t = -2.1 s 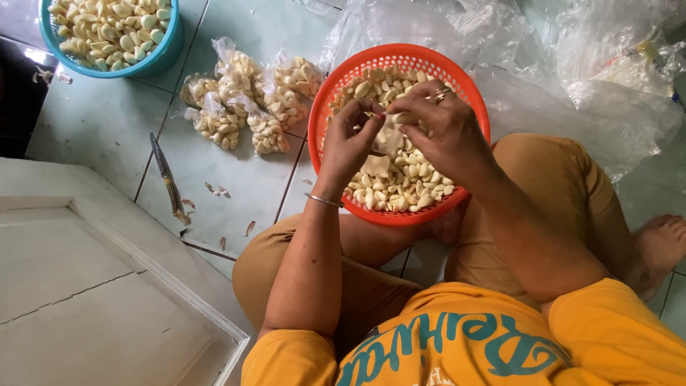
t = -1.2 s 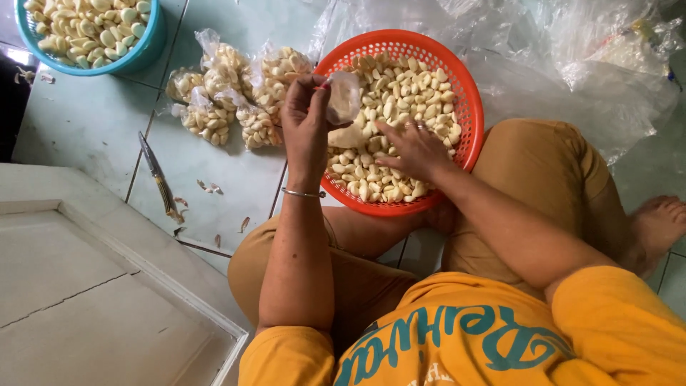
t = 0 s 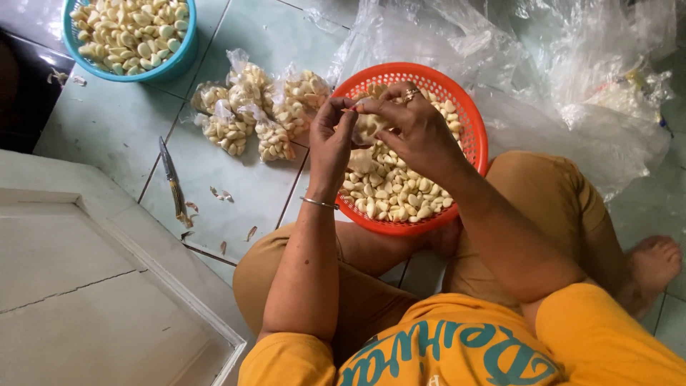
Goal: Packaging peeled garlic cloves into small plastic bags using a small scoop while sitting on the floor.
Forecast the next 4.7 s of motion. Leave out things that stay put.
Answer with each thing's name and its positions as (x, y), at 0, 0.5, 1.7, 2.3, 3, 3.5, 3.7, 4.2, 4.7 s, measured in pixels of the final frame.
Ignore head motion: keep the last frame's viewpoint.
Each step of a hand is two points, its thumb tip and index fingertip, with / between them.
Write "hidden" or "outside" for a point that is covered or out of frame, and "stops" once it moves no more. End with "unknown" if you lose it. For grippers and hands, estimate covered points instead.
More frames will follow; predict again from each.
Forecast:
right hand: (379, 135)/(358, 107) (395, 141)/(383, 129) (409, 159)/(405, 151) (373, 125)/(355, 129) (412, 199)/(406, 179) (417, 156)/(405, 138) (376, 125)/(378, 103) (392, 111)/(380, 107) (396, 174)/(397, 174)

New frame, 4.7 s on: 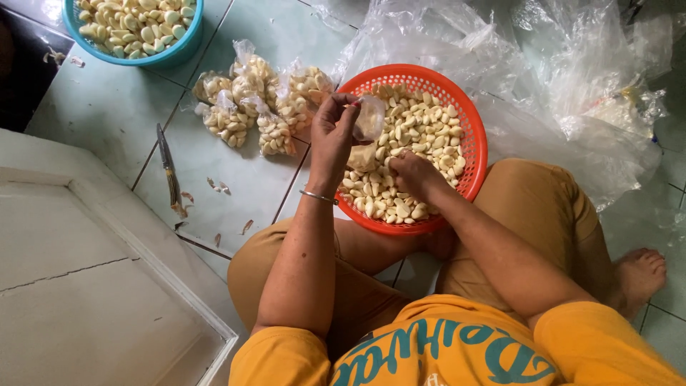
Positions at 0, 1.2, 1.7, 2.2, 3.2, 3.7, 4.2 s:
small clear plastic bag: (367, 133) (371, 137) (369, 137) (388, 148) (450, 151) (436, 176) (366, 116)
left hand: (355, 102)/(358, 100) (363, 110)/(365, 103) (363, 105)/(365, 102) (416, 169)/(394, 100) (392, 171)/(392, 158) (406, 140)/(406, 166) (376, 124)/(381, 134)
right hand: (395, 177)/(396, 177) (389, 123)/(386, 112) (384, 149)/(385, 140) (399, 145)/(398, 135) (380, 200)/(392, 190) (414, 156)/(412, 161) (413, 169)/(402, 172)

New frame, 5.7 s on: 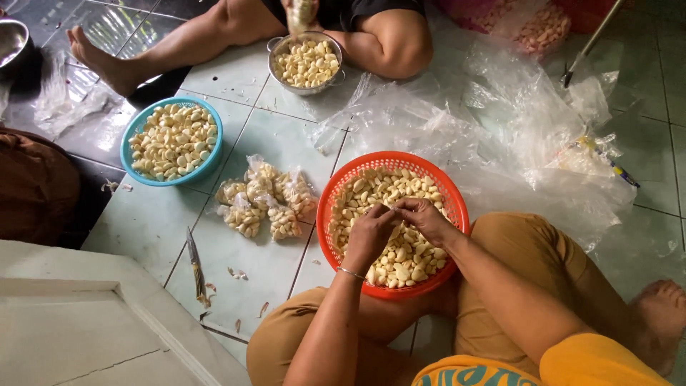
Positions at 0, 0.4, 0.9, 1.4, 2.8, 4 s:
small clear plastic bag: (394, 220) (386, 222) (392, 222) (390, 223) (314, 179) (314, 179)
left hand: (392, 224)/(399, 219) (383, 211)/(386, 207) (382, 211)/(374, 200) (385, 212)/(383, 209) (288, 186)/(281, 178) (311, 217)/(307, 210)
right hand: (393, 211)/(391, 211) (381, 217)/(380, 212) (391, 223)/(387, 223) (390, 214)/(381, 202) (319, 200)/(315, 194) (628, 275)/(631, 288)

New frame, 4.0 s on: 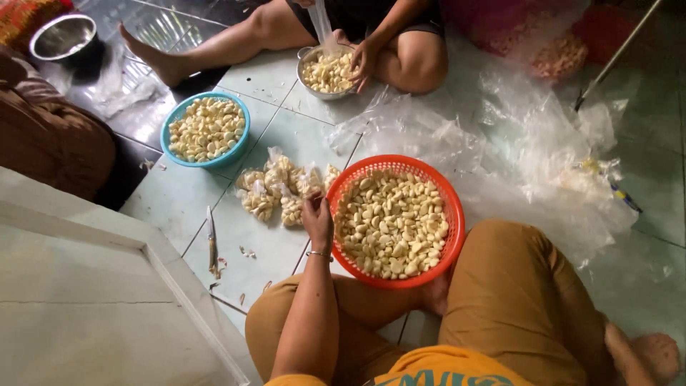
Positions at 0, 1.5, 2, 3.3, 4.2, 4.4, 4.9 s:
small clear plastic bag: hidden hidden (376, 111) (362, 176) (372, 167) (375, 179) (350, 175)
left hand: (326, 199)/(323, 193) (336, 178)/(336, 173) (327, 166)/(330, 162) (385, 192)/(389, 190) (385, 185)/(382, 178) (366, 180)/(363, 170) (330, 163)/(331, 159)
right hand: (625, 291)/(628, 305) (409, 107)/(417, 93) (395, 112)/(386, 116) (397, 186)/(396, 170) (401, 169)/(394, 155) (384, 191)/(384, 162) (394, 228)/(378, 208)

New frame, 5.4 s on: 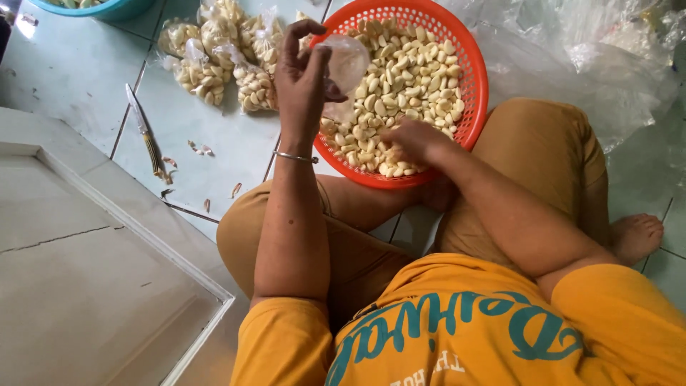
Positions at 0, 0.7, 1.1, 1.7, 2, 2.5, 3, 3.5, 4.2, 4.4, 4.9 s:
small clear plastic bag: (342, 75) (362, 110) (369, 113) (386, 92) (380, 79) (344, 62) (361, 85) (361, 100) (358, 79) (353, 80) (356, 105)
left hand: (327, 50)/(318, 22) (361, 50)/(366, 45) (353, 47)/(366, 40) (365, 50)/(368, 45) (361, 49)/(366, 39) (308, 32)/(317, 25) (343, 45)/(352, 41) (352, 45)/(360, 46) (334, 38)/(345, 34) (331, 41)/(340, 37) (349, 47)/(357, 44)
right hand: (388, 139)/(395, 145) (390, 86)/(359, 60) (389, 92)/(377, 38) (389, 57)/(384, 42) (396, 50)/(393, 47) (366, 97)/(387, 56) (411, 114)/(407, 105) (387, 82)/(354, 70) (399, 162)/(403, 131) (403, 161)/(378, 130) (375, 80)/(362, 55)

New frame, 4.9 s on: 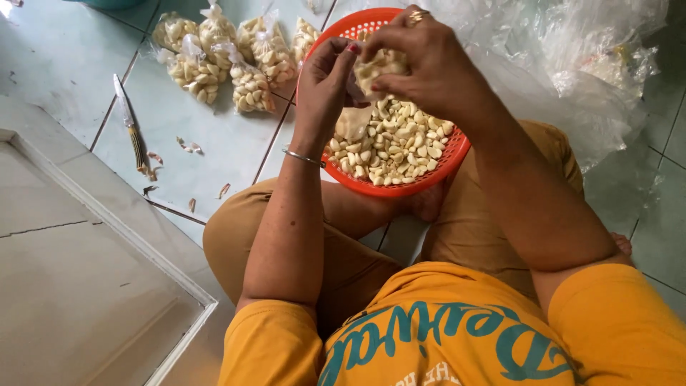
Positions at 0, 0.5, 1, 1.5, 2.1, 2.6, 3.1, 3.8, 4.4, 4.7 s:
small clear plastic bag: (356, 107) (351, 105) (351, 102) (350, 80) (354, 80) (351, 98) (354, 81) (356, 79) (355, 86) (356, 94)
left hand: (354, 50)/(361, 48) (345, 46)/(350, 42) (343, 45)/(351, 44) (334, 40)/(344, 36) (336, 41)/(347, 39) (344, 46)/(354, 41) (344, 41)/(349, 39) (348, 44)/(352, 40) (346, 42)/(351, 43) (353, 48)/(359, 46)
right hand: (377, 83)/(368, 58) (369, 83)/(345, 47) (347, 60)/(354, 48) (378, 145)/(370, 136) (387, 161)/(383, 160) (373, 85)/(363, 74) (400, 66)/(402, 69) (386, 172)/(379, 155) (413, 150)/(396, 139) (384, 75)/(369, 63)

